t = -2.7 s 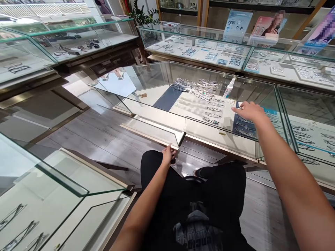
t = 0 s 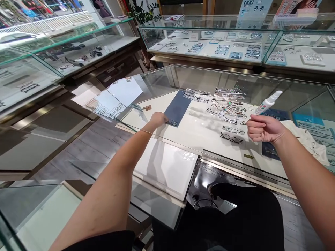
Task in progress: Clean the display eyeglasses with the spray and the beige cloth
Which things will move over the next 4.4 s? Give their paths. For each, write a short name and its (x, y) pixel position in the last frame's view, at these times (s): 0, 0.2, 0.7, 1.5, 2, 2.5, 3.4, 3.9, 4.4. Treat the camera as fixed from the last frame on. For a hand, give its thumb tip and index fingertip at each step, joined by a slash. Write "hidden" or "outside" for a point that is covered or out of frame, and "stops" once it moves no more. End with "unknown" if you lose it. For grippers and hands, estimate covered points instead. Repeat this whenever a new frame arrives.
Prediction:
bunch of thin blue-gray eyeglasses: (197, 95) (197, 95) (197, 95) (202, 96) (201, 97) (180, 131) (174, 119) (176, 113) (177, 113)
left hand: (170, 123)/(169, 122) (170, 122)/(169, 120) (155, 164)/(156, 161) (191, 97)/(195, 95) (192, 97)/(195, 96) (168, 129)/(175, 123) (168, 121)/(172, 119) (173, 114)/(177, 112) (172, 114)/(176, 111)
right hand: (248, 116)/(263, 126) (249, 116)/(263, 126) (246, 114)/(256, 122) (239, 116)/(251, 124) (238, 117)/(250, 125) (239, 116)/(250, 123) (242, 117)/(253, 125) (245, 119)/(254, 129) (245, 120)/(254, 129)

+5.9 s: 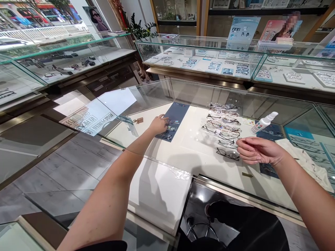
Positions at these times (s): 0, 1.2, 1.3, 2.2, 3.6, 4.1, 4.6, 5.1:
bunch of thin metal eyeglasses: (219, 129) (219, 129) (219, 129) (223, 127) (148, 203) (170, 171) (183, 154) (198, 141)
left hand: (166, 127)/(168, 126) (162, 186)/(145, 193) (165, 195)/(148, 200) (215, 132)/(217, 130) (134, 209)/(140, 204) unknown
right hand: (243, 140)/(253, 151) (243, 138)/(255, 149) (247, 138)/(259, 148) (247, 132)/(257, 141) (192, 186)/(202, 156) (183, 182)/(192, 154) (285, 177)/(294, 159) (272, 195)/(278, 169)

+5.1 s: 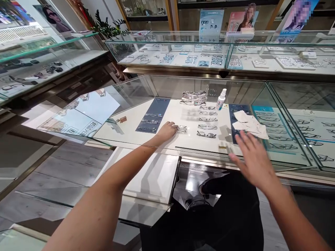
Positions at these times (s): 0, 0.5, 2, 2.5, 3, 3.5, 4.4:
right hand: (231, 152)/(236, 134) (179, 170)/(184, 144) (266, 149)/(269, 136) stops

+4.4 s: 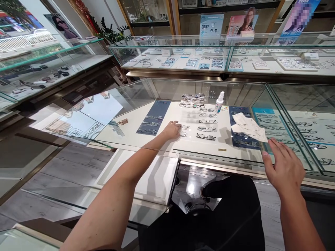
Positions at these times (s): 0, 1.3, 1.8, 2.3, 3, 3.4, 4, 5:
thin metal-framed eyeglasses: (192, 105) (192, 105) (192, 105) (192, 105) (195, 103) (191, 109) (162, 170) (185, 119)
beige cleaning cloth: (249, 127) (249, 127) (249, 127) (250, 117) (244, 110) stops
right hand: (265, 153)/(268, 138) (285, 130)/(284, 128) (285, 128)/(284, 125) (243, 127)/(239, 118) (237, 114)/(238, 107) stops

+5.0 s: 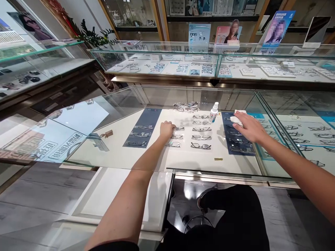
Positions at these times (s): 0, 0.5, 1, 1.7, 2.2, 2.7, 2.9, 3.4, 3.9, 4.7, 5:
bunch of dark metal eyeglasses: (186, 106) (186, 106) (186, 106) (186, 106) (186, 106) (186, 106) (191, 106) (190, 105) (185, 109) (148, 184) (159, 154)
left hand: (174, 127)/(175, 129) (174, 132)/(174, 131) (173, 136)/(173, 136) (170, 145)/(171, 146) (168, 156)/(167, 155) (179, 135)/(174, 139) (186, 111)/(185, 111) (184, 108)/(183, 109) (178, 113)/(180, 113) (134, 190)/(141, 187) (147, 156)/(154, 152)

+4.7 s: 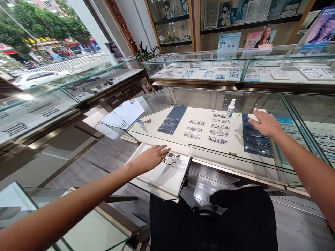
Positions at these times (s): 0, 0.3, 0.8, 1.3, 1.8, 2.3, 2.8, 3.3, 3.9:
bunch of dark metal eyeglasses: (171, 158) (180, 141) (194, 115) (201, 115) stops
left hand: (163, 157)/(166, 158) (172, 140)/(177, 138) (189, 120)/(194, 116) (197, 117)/(200, 114) (197, 118)/(201, 114) (203, 118)/(202, 115) (204, 119)/(201, 119) (202, 117)/(201, 118) (196, 117)/(197, 120)

